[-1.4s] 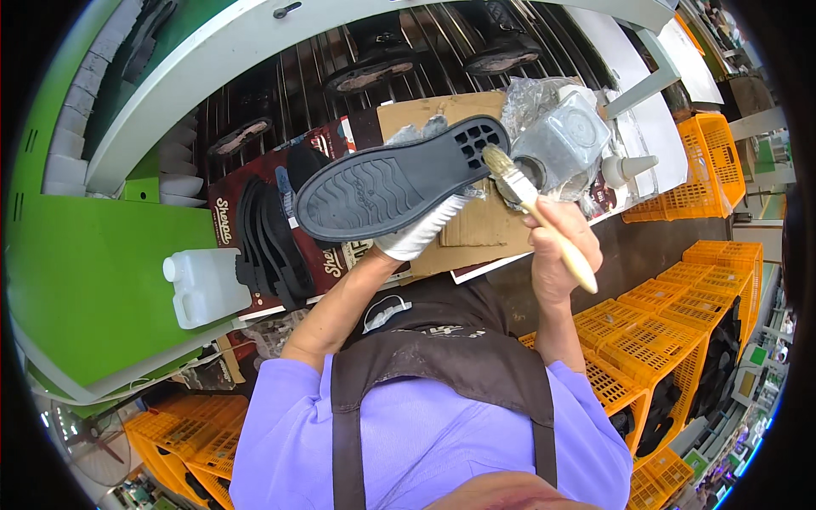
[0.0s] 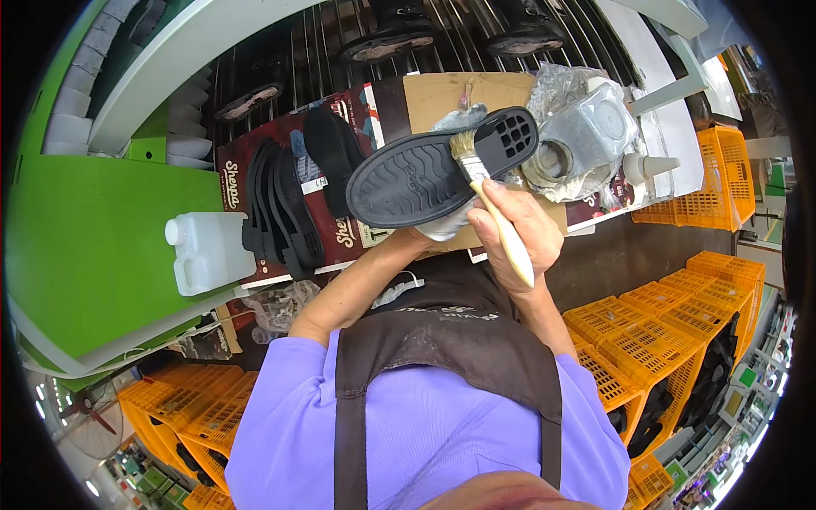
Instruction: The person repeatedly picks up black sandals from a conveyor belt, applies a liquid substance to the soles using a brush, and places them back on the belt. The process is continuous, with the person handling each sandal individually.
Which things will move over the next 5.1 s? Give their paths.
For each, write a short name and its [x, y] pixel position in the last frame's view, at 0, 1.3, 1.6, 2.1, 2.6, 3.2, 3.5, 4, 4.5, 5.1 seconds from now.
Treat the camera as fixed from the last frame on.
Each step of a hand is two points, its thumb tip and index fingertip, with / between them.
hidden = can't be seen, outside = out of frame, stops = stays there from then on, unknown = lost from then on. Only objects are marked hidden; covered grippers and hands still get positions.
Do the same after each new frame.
black rubber shoe sole: [440, 170] [456, 177] [462, 184] [456, 196] [456, 225] [445, 215] [429, 217] [420, 209] [408, 187] [404, 187]
wooden-handled glue brush: [491, 207] [466, 225] [467, 225] [473, 223] [488, 207] [508, 173] [500, 184] [471, 211] [445, 233] [447, 245]
left hand: [491, 185]/[476, 132] [474, 212]/[480, 193] [483, 224]/[488, 208] [478, 251]/[483, 240] [452, 298]/[467, 274] [436, 264]/[454, 237] [407, 247]/[440, 227] [372, 195]/[421, 193] [369, 160]/[419, 157] [368, 155]/[414, 153]
right hand: [468, 211]/[488, 182] [449, 231]/[459, 201] [446, 235]/[458, 208] [453, 236]/[464, 205] [469, 218]/[476, 194] [488, 176]/[493, 155] [480, 188]/[485, 175] [451, 221]/[455, 199] [427, 242]/[427, 220] [432, 262]/[426, 236]

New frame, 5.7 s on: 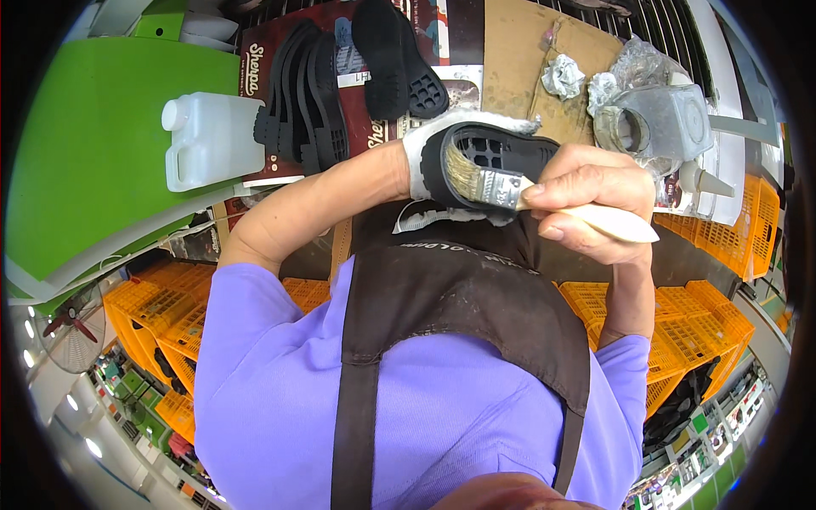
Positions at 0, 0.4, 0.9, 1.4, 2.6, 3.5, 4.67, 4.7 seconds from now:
black rubber shoe sole: [500, 166] [498, 180] [487, 176] [494, 145] [489, 129] [478, 128] [467, 117] [467, 118]
wooden-handled glue brush: [548, 203] [545, 189] [567, 189] [572, 197] [612, 147] [568, 176] [493, 210] [500, 197]
left hand: [503, 149]/[534, 148] [495, 189]/[522, 171] [486, 136]/[510, 148] [466, 84]/[508, 109] [457, 106]/[499, 122] [444, 103]/[487, 118] [423, 87]/[471, 97] [423, 89]/[468, 100]
right hand: [540, 233]/[530, 196] [554, 217]/[530, 194] [571, 211]/[553, 201] [572, 224]/[560, 205] [598, 135]/[591, 127] [554, 171]/[547, 157] [507, 217]/[481, 198] [507, 219]/[480, 201]

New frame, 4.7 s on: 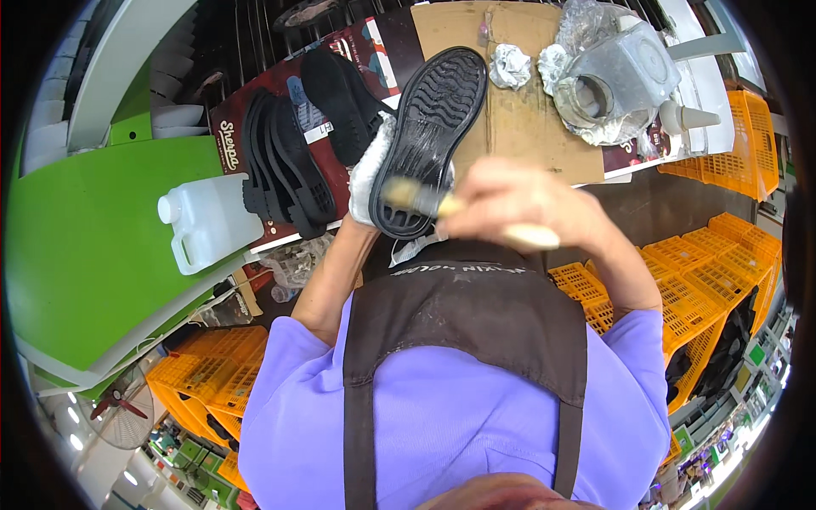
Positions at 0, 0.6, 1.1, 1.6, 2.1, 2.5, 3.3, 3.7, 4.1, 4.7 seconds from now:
black rubber shoe sole: [427, 140] [420, 132] [425, 137] [417, 141] [422, 128] [425, 127] [460, 198] [444, 187] [444, 152] [435, 144]
wooden-handled glue brush: [469, 213] [475, 214] [511, 80] [462, 182] [497, 140] [476, 162] [459, 196] [519, 176] [511, 165] [520, 145]
left hand: [378, 127]/[424, 123] [384, 121]/[424, 116] [399, 142]/[430, 123] [372, 118]/[414, 105] [376, 115]/[419, 111] [375, 109]/[423, 103] [454, 183]/[478, 185] [426, 143]/[454, 162] [415, 119]/[448, 119] [397, 113]/[431, 111]
right hand: [482, 231]/[449, 223] [459, 232]/[444, 227] [483, 79]/[481, 74] [467, 201]/[444, 189] [495, 136]/[472, 128] [465, 157]/[447, 155] [447, 213]/[439, 210] [512, 191]/[502, 186] [505, 172]/[490, 164] [507, 146]/[496, 135]

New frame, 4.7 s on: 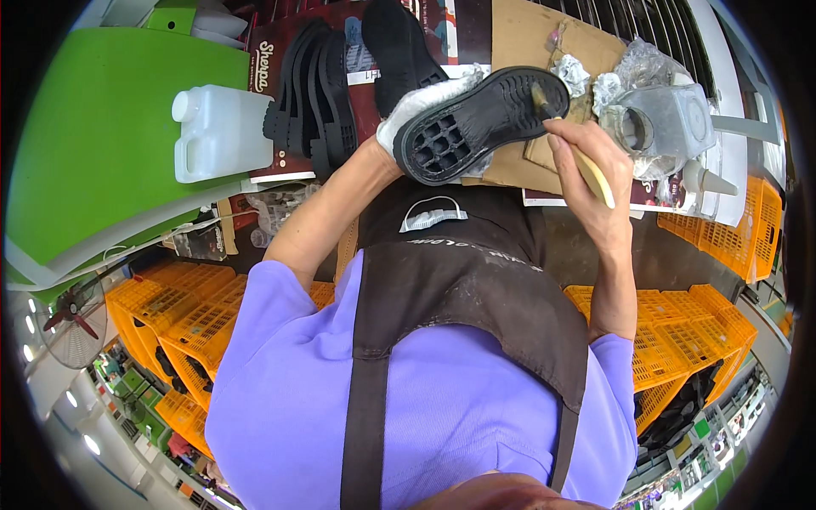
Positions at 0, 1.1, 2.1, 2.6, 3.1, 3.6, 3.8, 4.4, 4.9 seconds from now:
black rubber shoe sole: [479, 122] [440, 48] [431, 42] [450, 77] hidden hidden hidden hidden hidden
wooden-handled glue brush: [571, 144] [571, 69] [583, 82] [597, 78] [605, 111] [533, 132] [522, 119] [508, 116] [533, 115]
crumpled white rag: [570, 74] hidden [529, 89] [567, 77] [578, 79] [573, 84] stops
left hand: [459, 79]/[493, 88] [387, 30]/[454, 33] [374, 47]/[447, 26] [401, 73]/[470, 75] unknown
right hand: [558, 141]/[553, 128] [555, 78]/[559, 64] [529, 80]/[546, 73] [571, 80]/[583, 66] [579, 109]/[587, 97] [512, 137]/[514, 121] [494, 128]/[497, 115] [482, 125]/[485, 114] [520, 118]/[514, 91]

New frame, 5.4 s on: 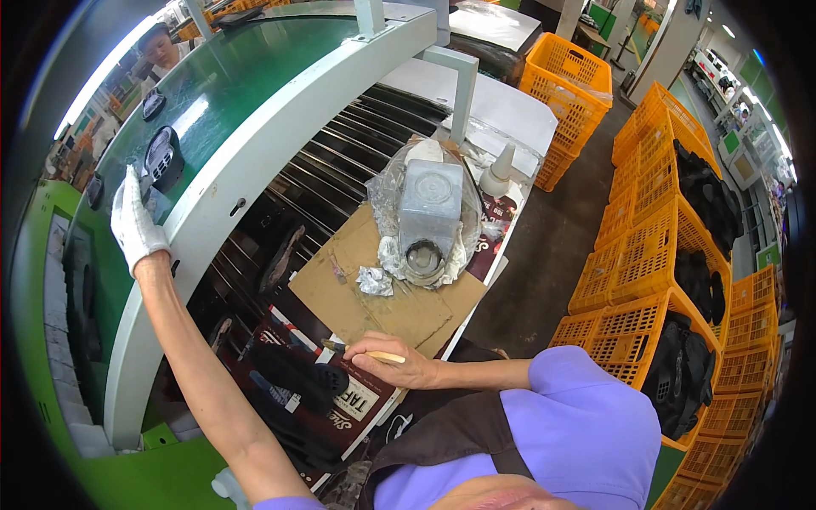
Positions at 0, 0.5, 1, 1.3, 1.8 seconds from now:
wooden-handled glue brush: [363, 352] [359, 366] [357, 373] [359, 374] [401, 337]
left hand: [129, 172]/[137, 170] [129, 171]/[137, 169] [129, 172]/[137, 171] [125, 175]/[130, 173] [190, 307]/[194, 285]
right hand: [357, 362]/[350, 357] [355, 375]/[350, 370] [356, 382]/[350, 375] [356, 383]/[351, 378] [395, 348]/[390, 340]

